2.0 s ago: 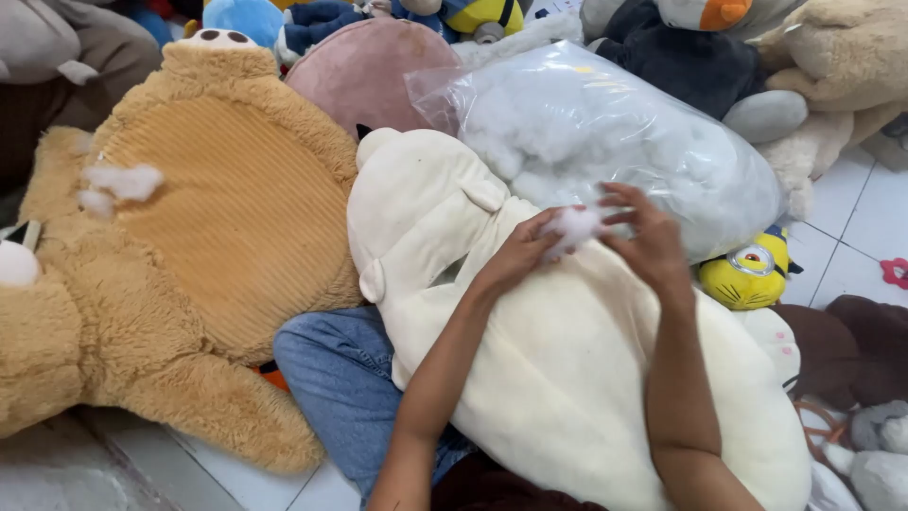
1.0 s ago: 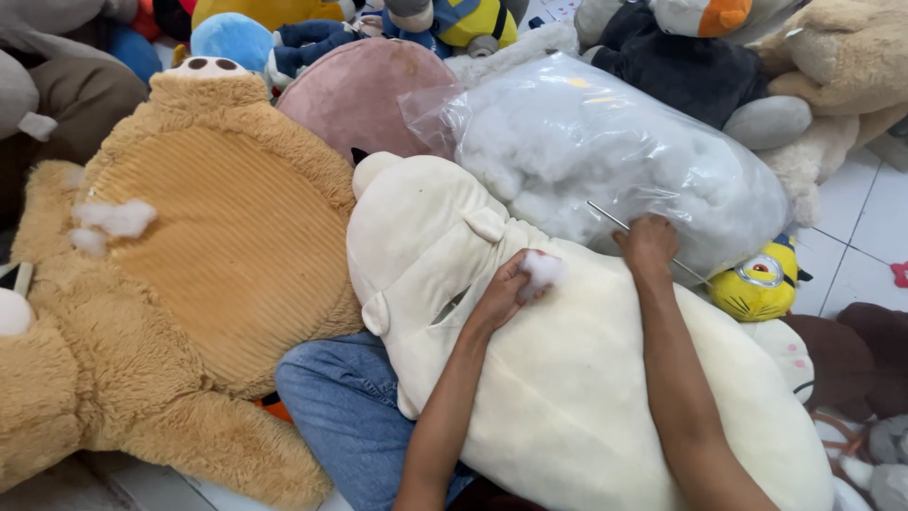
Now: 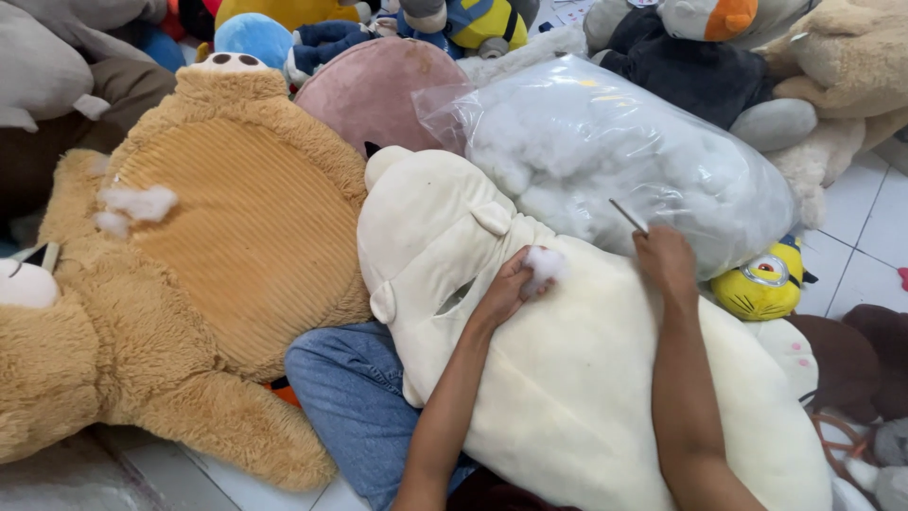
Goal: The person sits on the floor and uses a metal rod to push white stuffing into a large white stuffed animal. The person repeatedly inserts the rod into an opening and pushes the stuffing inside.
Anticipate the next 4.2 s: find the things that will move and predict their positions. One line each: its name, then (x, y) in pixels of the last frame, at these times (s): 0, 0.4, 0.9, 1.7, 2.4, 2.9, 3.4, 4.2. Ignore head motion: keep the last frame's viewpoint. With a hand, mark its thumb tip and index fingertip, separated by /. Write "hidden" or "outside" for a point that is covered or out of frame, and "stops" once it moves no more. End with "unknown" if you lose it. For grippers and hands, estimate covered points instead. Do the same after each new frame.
thin metal rod: (657, 241) (631, 257) (620, 239) (672, 212) (646, 219) (662, 218) (639, 225) (584, 261)
white stuffing clump: (543, 267) (539, 260) (562, 217) (513, 180) stops
left hand: (534, 271)/(544, 249) (517, 244)/(535, 236) (550, 233)/(543, 195) (569, 220)/(571, 160) (572, 234)/(574, 229) (581, 222)/(574, 183) (578, 224)/(553, 213) (530, 267)/(536, 231)
right hand: (638, 230)/(647, 246) (607, 260)/(620, 260) (587, 235)/(595, 249) (641, 207)/(650, 209) (620, 211)/(623, 210) (640, 207)/(637, 198) (615, 217)/(615, 205) (562, 257)/(558, 245)

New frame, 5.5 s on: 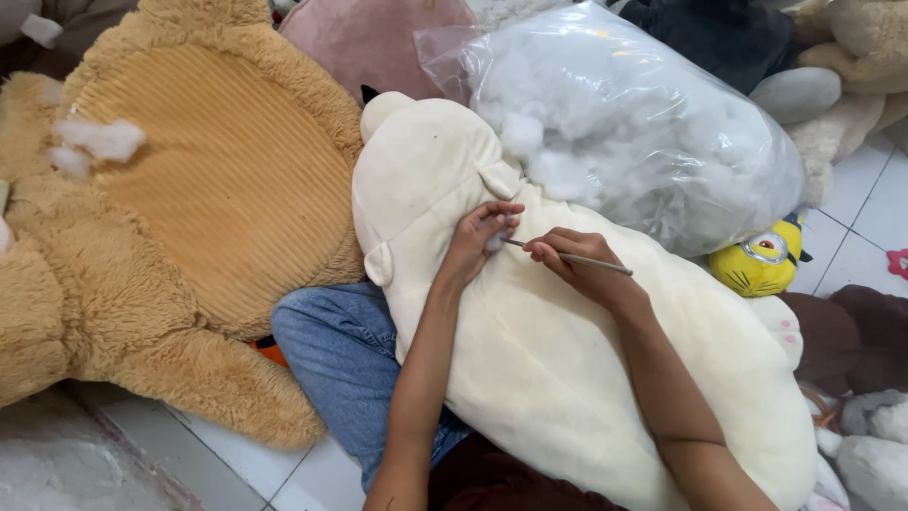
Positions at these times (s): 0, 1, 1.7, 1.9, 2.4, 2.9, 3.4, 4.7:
thin metal rod: (565, 257) (565, 258) (579, 253) (568, 259) (577, 252) (568, 259) (571, 263) (550, 269)
small white stuffing tuft: (495, 238) (493, 226) (495, 220) (503, 221) (495, 221) (490, 214) (503, 229) hidden
left hand: (505, 216)/(512, 202) (484, 216)/(509, 198) (497, 222)/(509, 204) (493, 216)/(512, 205) (496, 223)/(508, 201) (502, 225)/(509, 199) (508, 231)/(518, 210) (472, 264)/(482, 263)
right hand: (536, 245)/(534, 256) (534, 249)/(529, 251) (550, 241)/(543, 250) (538, 248)/(535, 249) (553, 240)/(541, 248) (541, 251)/(530, 251) (542, 253)/(541, 253) (528, 267)/(524, 271)

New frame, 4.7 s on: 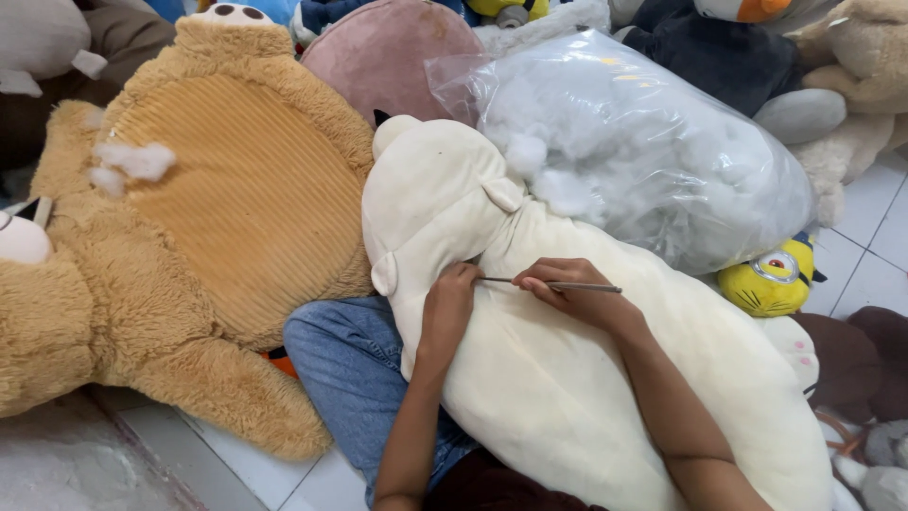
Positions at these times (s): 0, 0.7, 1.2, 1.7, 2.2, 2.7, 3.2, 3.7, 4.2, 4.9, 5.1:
thin metal rod: (545, 284) (643, 242) (673, 198) (612, 205) (583, 218) (589, 225) (667, 247) (578, 260) (587, 264) (586, 264) (580, 272)
small white stuffing tuft: hidden hidden hidden (572, 203) (565, 214) (555, 220) (500, 226) (505, 218) (492, 232) (497, 232) (505, 231)
left hand: (473, 279)/(483, 279) (512, 266)/(481, 280) (547, 203)/(550, 190) (559, 204)/(565, 200) (565, 221)/(573, 205) (557, 224)/(556, 216) (494, 222)/(503, 213) (498, 222)/(504, 211) (487, 227)/(499, 211) (493, 233)/(486, 232) (505, 232)/(501, 214)
right hand: (523, 282)/(520, 286) (606, 229)/(597, 235) (650, 188)/(648, 177) (596, 203)/(592, 189) (563, 230)/(573, 204) (575, 223)/(580, 208) (652, 209)/(607, 198) (567, 248)/(540, 249) (577, 252)/(546, 261) (576, 251)/(546, 262) (570, 258)/(544, 263)

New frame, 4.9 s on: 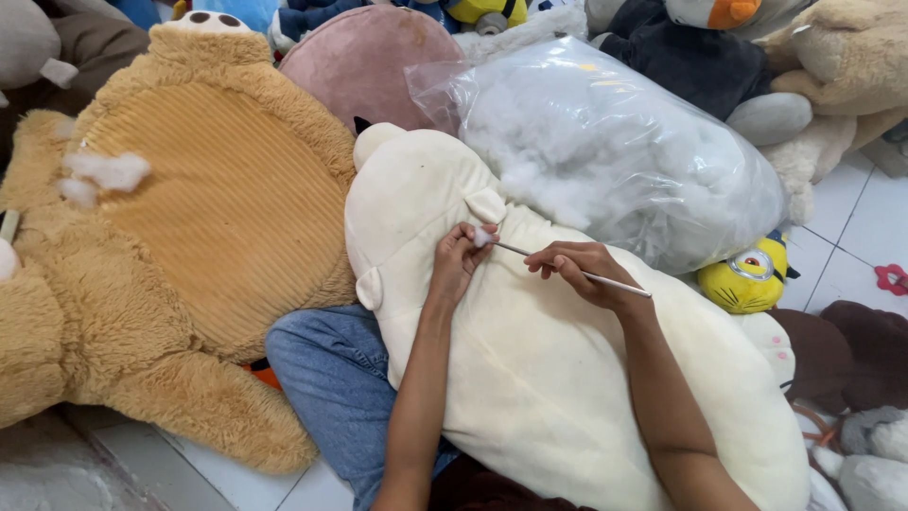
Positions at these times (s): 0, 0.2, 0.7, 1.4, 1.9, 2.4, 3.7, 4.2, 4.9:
thin metal rod: (567, 268) (562, 276) (572, 269) (583, 252) (520, 278) (530, 284) (595, 228) (577, 235) (545, 238)
small white stuffing tuft: (481, 237) (488, 236) (485, 240) (486, 241) (467, 287) hidden hidden hidden hidden
small white stuffing tuft: hidden hidden hidden hidden hidden hidden hidden (549, 234) (528, 246)
left hand: (476, 239)/(470, 238) (489, 238)/(484, 220) (488, 240)/(491, 222) (489, 245)/(495, 231) (462, 300)/(468, 278) (454, 289)/(459, 287) (498, 278)/(467, 282) (552, 259)/(549, 208) (525, 249)/(532, 244)
right hand: (558, 256)/(528, 266) (551, 263)/(526, 268) (553, 259)/(537, 267) (549, 253)/(549, 248) (496, 284)/(504, 283) (505, 283)/(504, 286) (569, 224)/(570, 208) (557, 238)/(566, 240) (535, 256)/(528, 234)

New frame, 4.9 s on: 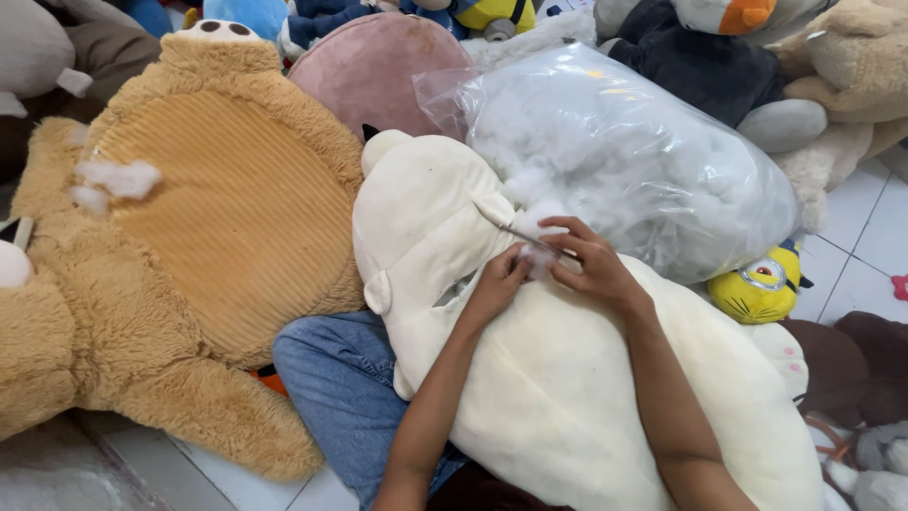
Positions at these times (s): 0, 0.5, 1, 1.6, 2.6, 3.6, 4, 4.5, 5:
thin metal rod: (553, 248) (574, 238) (562, 254) (594, 224) (583, 253) (583, 257) (571, 265) (523, 298) (617, 208)
small white stuffing tuft: (536, 255) (525, 252) (525, 257) (507, 252) (498, 245) (502, 236) (504, 266) hidden hidden
left hand: (533, 258)/(540, 253) (525, 252)/(519, 238) (528, 253)/(524, 249) (507, 252)/(515, 236) (498, 250)/(496, 232) (500, 253)/(502, 243) (503, 257)/(496, 245) (482, 297)/(479, 283) (512, 286)/(475, 299)
right hand: (543, 266)/(536, 244) (557, 257)/(552, 229) (543, 251)/(543, 247) (565, 217)/(567, 215) (550, 242)/(547, 246) (547, 248)/(541, 253) (535, 263)/(534, 269) (490, 300)/(485, 291) (597, 202)/(597, 194)

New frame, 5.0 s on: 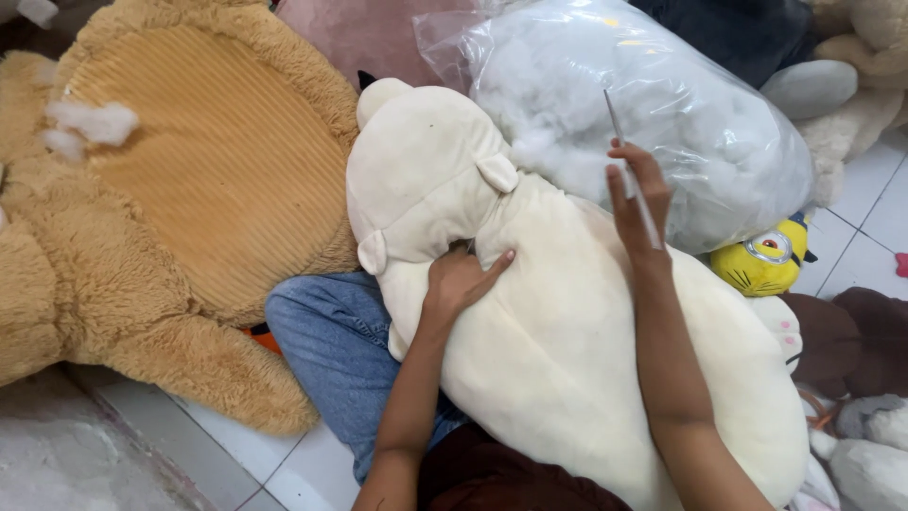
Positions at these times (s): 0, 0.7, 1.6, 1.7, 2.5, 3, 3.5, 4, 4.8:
thin metal rod: (631, 170) (599, 188) (607, 189) (602, 191) (599, 207) (618, 221) (610, 218) (614, 224) (615, 225)
small white stuffing tuft: hidden hidden (583, 176) (573, 187) (508, 192) (509, 195) (513, 196) (506, 207) (516, 198)
left hand: (515, 251)/(475, 262) (514, 261)/(475, 247) (580, 195)/(592, 161) (580, 197)/(584, 170) (524, 189)/(524, 181) (521, 201)/(516, 171) (516, 212)/(521, 172) (506, 195)/(513, 188) (519, 202)/(525, 182)
right hand: (610, 163)/(611, 154) (589, 176)/(590, 179) (589, 179)/(594, 177) (582, 182)/(588, 179) (576, 186)/(583, 182) (616, 202)/(563, 214) (602, 197)/(569, 204) (611, 205)/(571, 221) (605, 207)/(571, 217)

